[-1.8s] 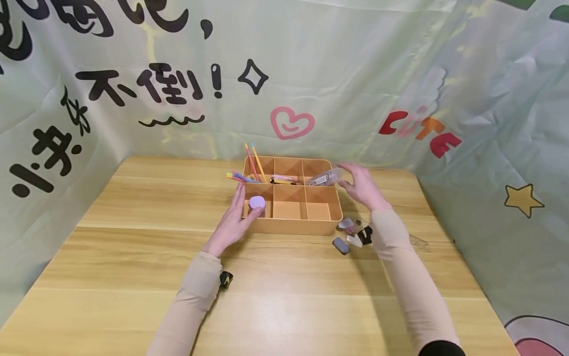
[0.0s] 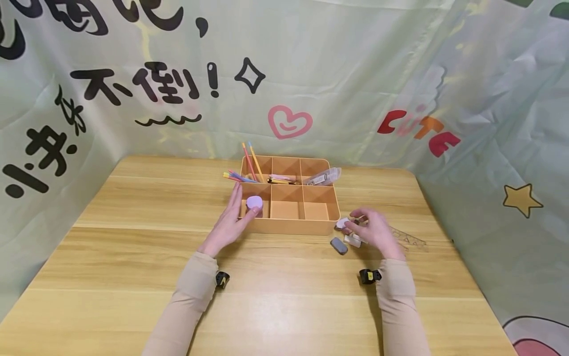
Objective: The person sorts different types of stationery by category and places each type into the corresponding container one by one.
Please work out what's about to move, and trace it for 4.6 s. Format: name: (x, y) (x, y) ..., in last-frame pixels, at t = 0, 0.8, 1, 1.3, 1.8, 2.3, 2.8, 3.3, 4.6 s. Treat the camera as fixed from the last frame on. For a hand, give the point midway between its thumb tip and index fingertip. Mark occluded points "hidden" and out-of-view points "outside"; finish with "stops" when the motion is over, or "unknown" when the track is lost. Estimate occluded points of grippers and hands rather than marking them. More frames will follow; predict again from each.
light gray eraser: (341, 222) (343, 224) (343, 224) (348, 216) (316, 201) (290, 202) (286, 202) (280, 211) (280, 211)
right hand: (354, 220) (345, 226) (345, 225) (351, 216) (316, 202) (290, 203) (286, 205) (297, 198) (354, 212)

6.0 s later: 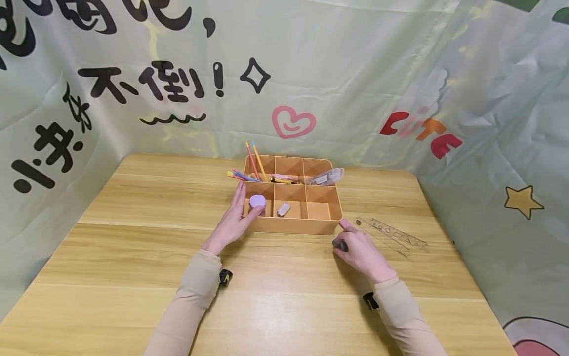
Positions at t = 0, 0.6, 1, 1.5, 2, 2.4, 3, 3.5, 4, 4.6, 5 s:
dark gray eraser: (340, 244) (340, 243) (340, 243) (341, 239) (341, 234) (335, 227) (299, 201) (290, 198) (289, 199) (280, 214) (280, 214)
right hand: (341, 249) (343, 247) (342, 246) (342, 244) (342, 239) (335, 230) (300, 203) (289, 201) (289, 202) (288, 201) (322, 197)

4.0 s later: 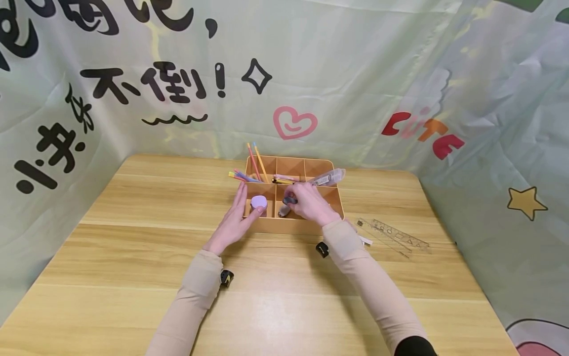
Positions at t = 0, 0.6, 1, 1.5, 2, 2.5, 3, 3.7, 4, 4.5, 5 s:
dark gray eraser: (291, 200) (282, 215) stops
thin white eraser: (367, 241) (367, 241) (367, 241) (367, 241) (367, 241) (363, 238) (364, 231) (357, 214) (346, 209) (321, 204) (302, 200)
right hand: (291, 203) (289, 202) (324, 198) (369, 229) (371, 241) (371, 242) (375, 235) (366, 218) (355, 212) (328, 207) (310, 202)

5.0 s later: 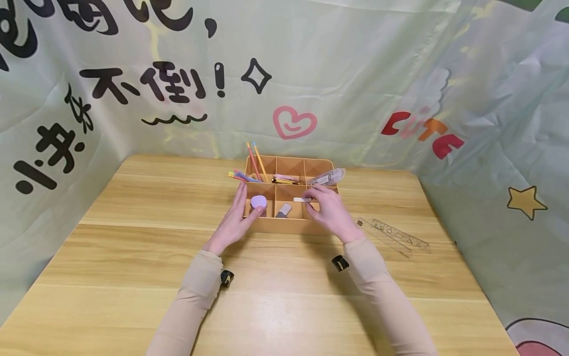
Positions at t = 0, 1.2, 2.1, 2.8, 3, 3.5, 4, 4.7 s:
white rectangular eraser: (356, 241) (356, 241) (356, 241) (352, 240) (352, 240) (352, 239) (351, 236) (347, 206)
right hand: (310, 202) (294, 206) (362, 239) (357, 247) (358, 247) (358, 245) (359, 240) (353, 212)

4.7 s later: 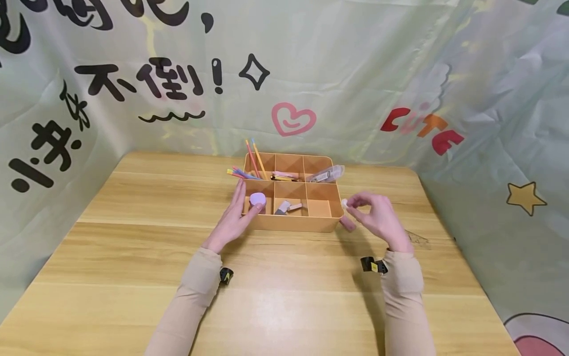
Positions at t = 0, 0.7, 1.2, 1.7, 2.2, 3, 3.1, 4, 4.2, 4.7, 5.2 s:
white rectangular eraser: (346, 204) (294, 199) (290, 202) hidden hidden (289, 213) stops
right hand: (352, 209) (300, 203) (295, 205) (294, 208) (295, 210) (354, 204) (356, 209) (350, 224) stops

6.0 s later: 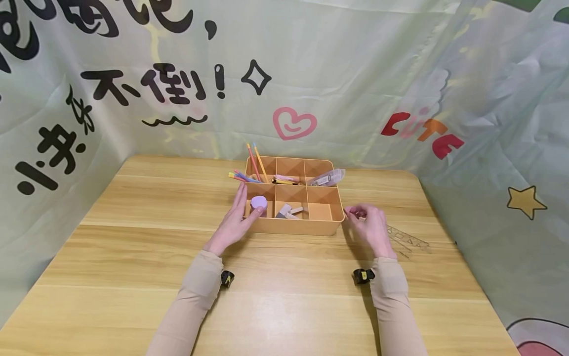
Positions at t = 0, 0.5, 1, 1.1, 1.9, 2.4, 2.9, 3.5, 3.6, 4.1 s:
pink eraser: (349, 215) (341, 194) (303, 195) (298, 198) (289, 210) stops
right hand: (354, 213) (344, 195) (307, 198) (301, 201) (290, 204) (356, 204) (389, 220) (405, 237) stops

